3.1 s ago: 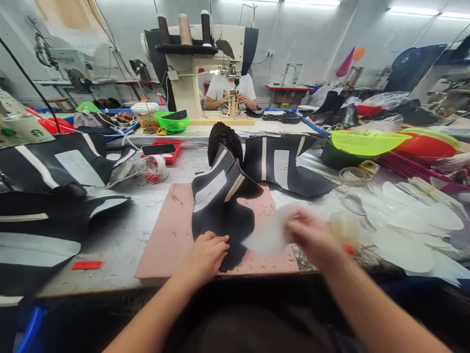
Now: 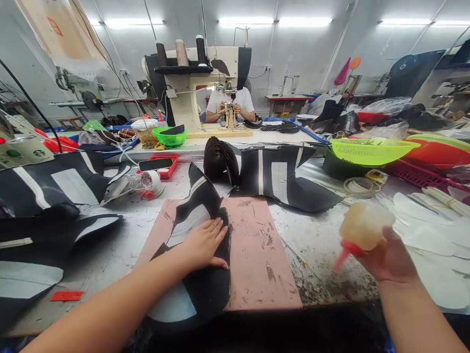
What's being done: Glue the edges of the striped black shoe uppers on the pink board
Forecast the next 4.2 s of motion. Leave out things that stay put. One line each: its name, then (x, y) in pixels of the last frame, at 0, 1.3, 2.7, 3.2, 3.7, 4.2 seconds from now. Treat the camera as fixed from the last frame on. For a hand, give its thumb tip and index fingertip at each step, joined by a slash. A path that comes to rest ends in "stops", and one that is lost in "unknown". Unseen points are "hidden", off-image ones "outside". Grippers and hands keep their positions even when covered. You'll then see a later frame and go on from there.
glue bottle with red nozzle: (363, 228) (244, 194) (256, 231) (258, 264) (258, 238) (251, 207)
left hand: (228, 268)/(227, 229) (230, 274)/(226, 229) (221, 296)/(227, 231) stops
right hand: (371, 213)/(338, 210) (242, 196)/(251, 192) (257, 235)/(263, 232) (261, 263)/(265, 252) (259, 241)/(266, 231) (248, 211)/(260, 199)

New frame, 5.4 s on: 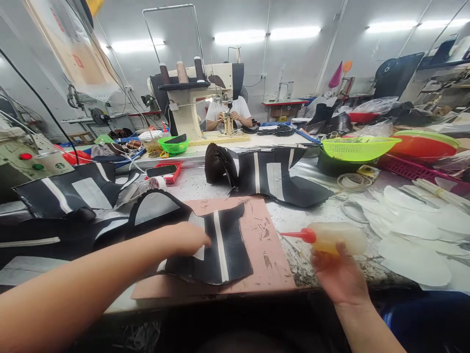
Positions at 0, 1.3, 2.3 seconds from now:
glue bottle with red nozzle: (334, 238) hidden (271, 214)
left hand: (203, 250)/(208, 247) (220, 287)/(239, 243) (221, 288)/(239, 249)

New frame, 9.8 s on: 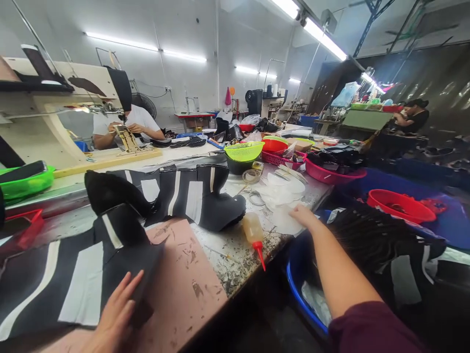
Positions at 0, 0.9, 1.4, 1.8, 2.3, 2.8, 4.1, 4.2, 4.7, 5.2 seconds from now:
striped black shoe upper: hidden (135, 282) (137, 278) (137, 279) (136, 280) (135, 280) (141, 275) (139, 274) (137, 305) (90, 351)
white half-round toe piece: (288, 220) (139, 352) outside outside outside outside outside outside outside outside
right hand: (290, 212)/(290, 214) (165, 323)/(172, 321) (165, 322)/(168, 323) (167, 327)/(170, 323) (165, 329)/(173, 332) (164, 337)/(175, 339) outside/(142, 339) outside/(147, 333) outside (223, 248)/(233, 230)

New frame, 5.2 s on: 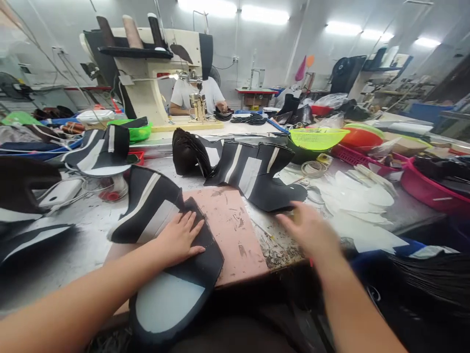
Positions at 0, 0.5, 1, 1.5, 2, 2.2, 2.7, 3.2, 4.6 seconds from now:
striped black shoe upper: (169, 245) (163, 241) (168, 244) (169, 243) (168, 240) (168, 238) (170, 235) (170, 235) hidden
white half-round toe piece: (167, 303) (148, 298) (153, 302) (154, 304) (152, 302) (153, 301) (156, 299) (156, 300) hidden
glue bottle with red nozzle: (320, 225) (338, 216) (227, 185) (221, 187) (223, 195) (229, 205) (232, 214) (239, 240) (286, 220)
left hand: (203, 248)/(203, 224) (194, 261)/(207, 228) (196, 272)/(206, 224) (196, 271)/(206, 224) (195, 275)/(205, 230) unknown
right hand: (276, 220)/(286, 209) (344, 209)/(328, 197) (224, 188)/(231, 185) (217, 189)/(227, 185) (221, 194)/(229, 193) (225, 202)/(232, 200) (229, 219)/(236, 216) (238, 240)/(242, 231) (285, 219)/(281, 211)

